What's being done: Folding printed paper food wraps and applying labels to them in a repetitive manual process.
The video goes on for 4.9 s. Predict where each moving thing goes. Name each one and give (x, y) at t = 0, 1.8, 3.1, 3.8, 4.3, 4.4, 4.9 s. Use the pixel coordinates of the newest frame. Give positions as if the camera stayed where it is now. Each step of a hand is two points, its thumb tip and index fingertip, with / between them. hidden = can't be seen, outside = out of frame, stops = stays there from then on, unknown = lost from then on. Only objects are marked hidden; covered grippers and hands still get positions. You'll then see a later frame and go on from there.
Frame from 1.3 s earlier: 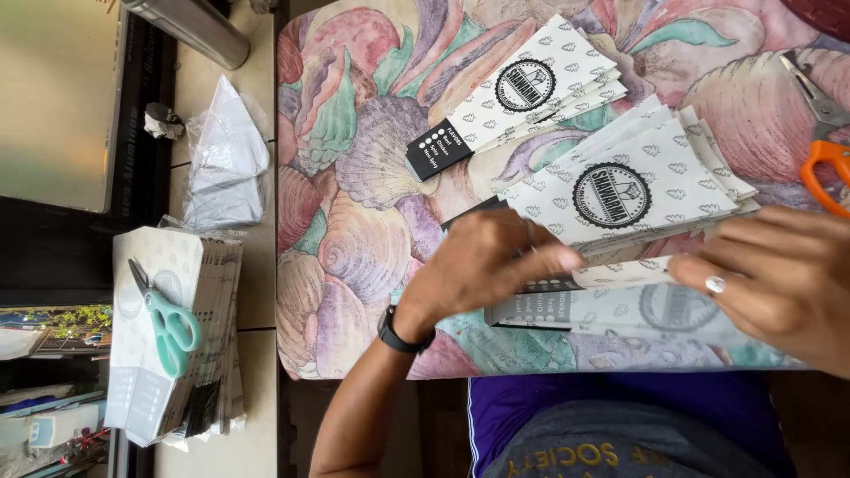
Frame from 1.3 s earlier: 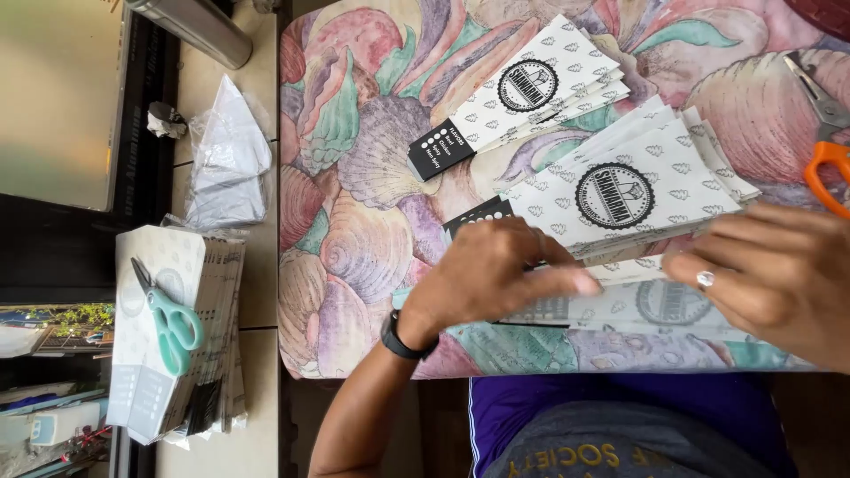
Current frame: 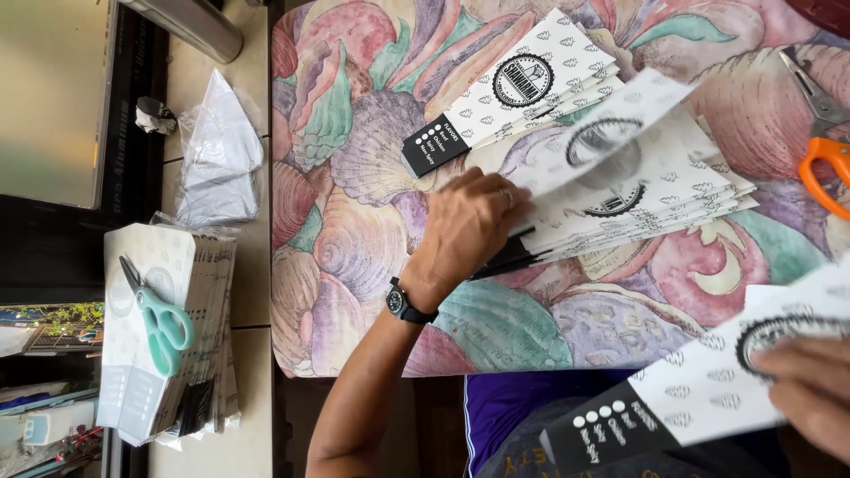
folded bundle of printed paper wraps: hidden hidden hidden (521, 81) (668, 116) (652, 197) (632, 259)
left hand: (535, 204)/(521, 205) (499, 210)/(485, 234) (567, 255)/(555, 185) (472, 114)/(465, 130) (559, 152)/(550, 163) (577, 188)/(563, 192) (600, 253)/(590, 244)

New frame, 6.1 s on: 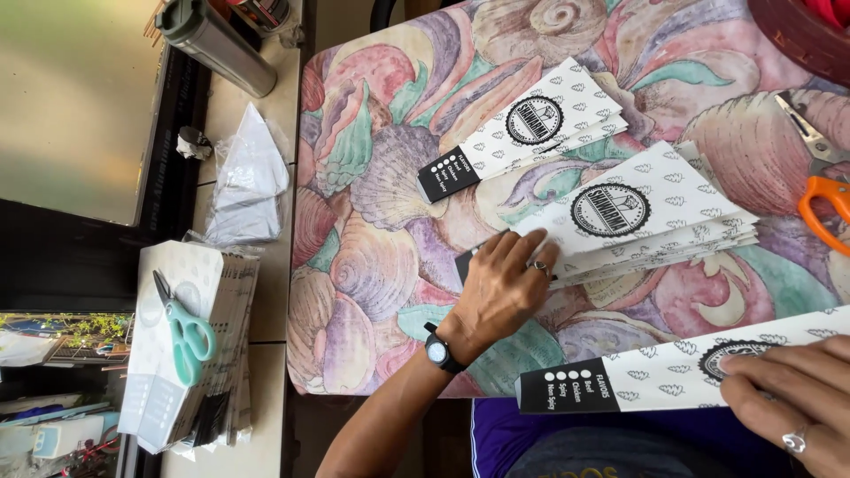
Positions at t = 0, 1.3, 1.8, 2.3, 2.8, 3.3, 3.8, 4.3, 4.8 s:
folded bundle of printed paper wraps: (691, 369) (645, 346) (693, 381) (692, 366) (621, 314) (662, 335) (723, 385) (624, 303) (624, 312)
left hand: (555, 249)/(551, 248) (609, 337)/(597, 327) (521, 200)/(510, 201) (574, 280)/(529, 271) (582, 312)/(574, 305) (531, 226)/(532, 231) (543, 236)/(526, 249) (580, 300)/(577, 296) (594, 303)/(577, 304)
right hand: (751, 401)/(732, 390) (659, 325)/(654, 303) (774, 461)/outside (755, 421)/(724, 379) (686, 280)/(621, 291) (714, 385)/(704, 339) (798, 428)/(776, 394) (696, 259)/(666, 280) (648, 279)/(666, 278)

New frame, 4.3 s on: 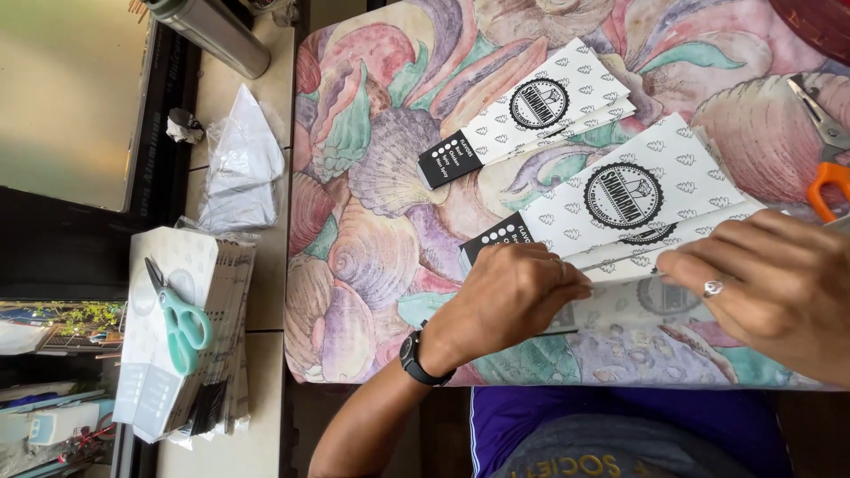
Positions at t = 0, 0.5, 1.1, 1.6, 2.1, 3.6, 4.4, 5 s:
folded bundle of printed paper wraps: (631, 292) (631, 302) (643, 296) (682, 356) (701, 347) (711, 359) (648, 306) (697, 348)
left hand: (586, 289)/(582, 285) (601, 292)/(582, 293) (598, 290)/(570, 287) (527, 178)/(514, 180) (568, 252)/(543, 238) (517, 207)/(514, 198) (596, 288)/(592, 287) (514, 186)/(509, 182)
right hand: (706, 247)/(675, 269) (656, 268)/(675, 267) (685, 287)/(683, 286) (746, 448)/(751, 423) (838, 401)/(764, 369) (814, 371)/(791, 340) (688, 270)/(674, 271) (793, 436)/(756, 396)

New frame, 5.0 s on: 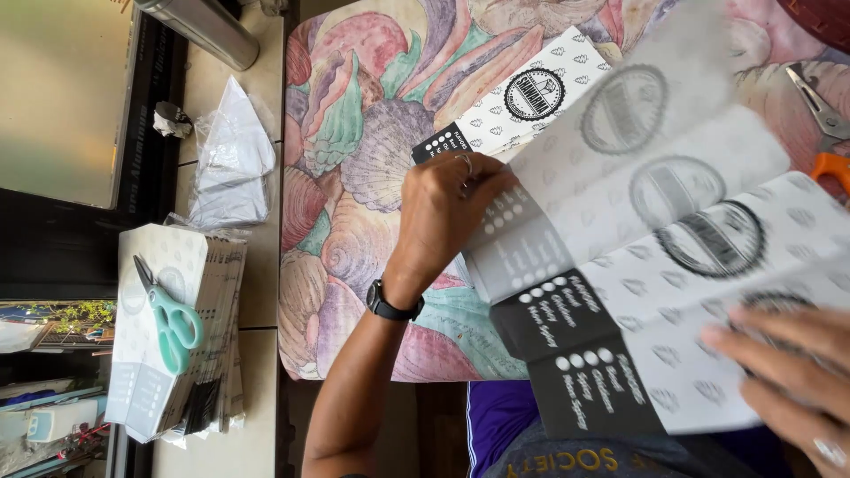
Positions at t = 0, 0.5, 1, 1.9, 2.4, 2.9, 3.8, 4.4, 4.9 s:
thick stack of printed paper wraps: (622, 204) (622, 204) (622, 204) (617, 211) (637, 220) stops
folded bundle of printed paper wraps: (691, 339) (679, 240) (669, 157) hidden hidden hidden hidden hidden hidden
folded bundle of printed paper wraps: hidden hidden hidden hidden hidden hidden (672, 169) (659, 293) (715, 402)
left hand: (508, 178)/(502, 173) (490, 181)/(498, 181) (536, 255)/(517, 248) (549, 270)/(538, 188) (566, 253)/(560, 196) (527, 173)/(525, 133) (572, 195)/(561, 193) (542, 180)/(537, 180) (540, 178)/(534, 179)

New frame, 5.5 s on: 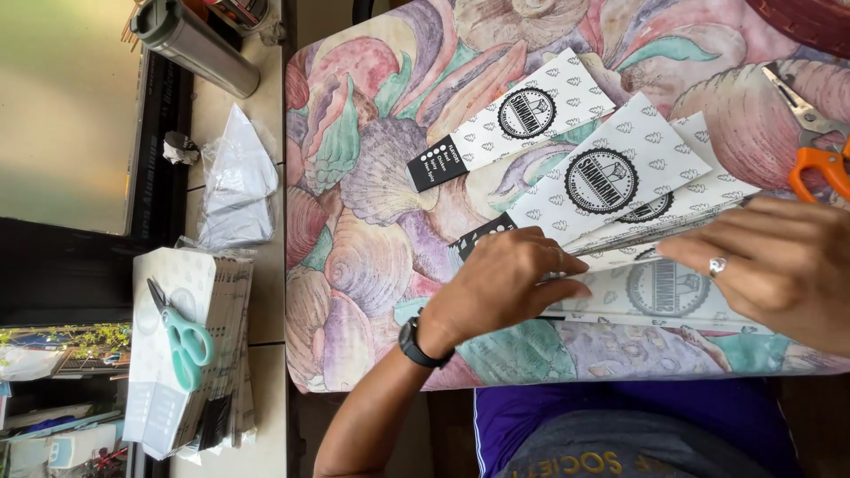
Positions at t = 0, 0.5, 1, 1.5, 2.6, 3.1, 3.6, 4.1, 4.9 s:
folded bundle of printed paper wraps: (637, 285) (633, 299) (702, 397) (653, 309) (702, 376) (665, 283) (624, 268) (637, 277) (651, 295)
left hand: (587, 287)/(578, 272) (594, 290)/(578, 286) (513, 175)/(504, 174) (592, 286)/(573, 262) (514, 170)/(500, 172) (580, 268)/(567, 256) (589, 285)/(570, 284) (601, 297)/(579, 289) (585, 249)/(573, 275)
right hand: (722, 230)/(673, 252) (659, 270)/(665, 254) (803, 456)/(774, 417) (732, 287)/(702, 282) (790, 455)/(798, 461) (733, 280)/(688, 285) (656, 257)/(644, 247) (668, 255)/(657, 249) (687, 293)/(671, 281)

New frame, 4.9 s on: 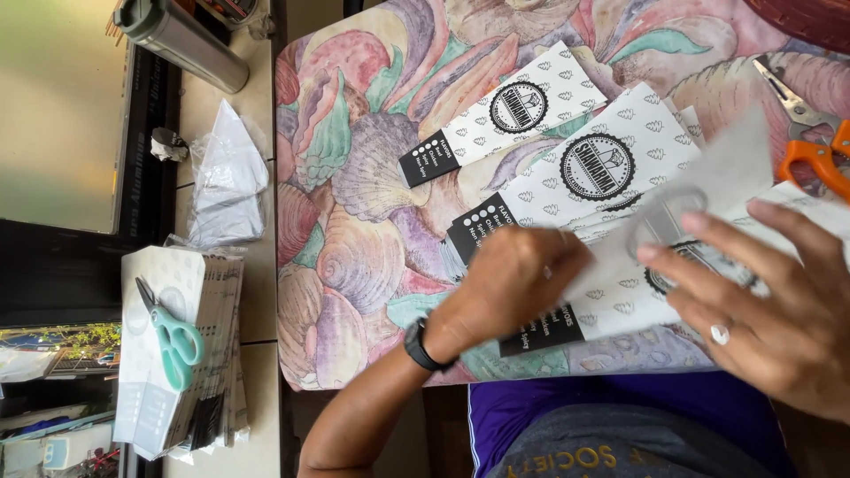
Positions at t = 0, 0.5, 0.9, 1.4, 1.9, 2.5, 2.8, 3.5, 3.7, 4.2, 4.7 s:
thick stack of printed paper wraps: (591, 186) (591, 186) (593, 199) (581, 204) (585, 212) (596, 214) (601, 220) (641, 17) (608, 50) stops
thin stack of printed paper wraps: (505, 116) (505, 116) (505, 116) (505, 116) (505, 116) (505, 116) (505, 116) (512, 166) (528, 190) (549, 193) (542, 196)
orange-handled scissors: (802, 123) (802, 123) (802, 123) (802, 123) (802, 123) (802, 123) (802, 123) (802, 123) (802, 123) (802, 124) (722, 47)
left hand: (579, 245)/(566, 271) (528, 168)/(515, 180) (548, 210)/(529, 191) (543, 266)/(516, 163) (564, 272)/(526, 172) (573, 278)/(513, 219) (572, 284)/(525, 182) (473, 214)/(467, 155) (493, 237)/(481, 198) (525, 241)/(505, 205) (529, 252)/(499, 212)

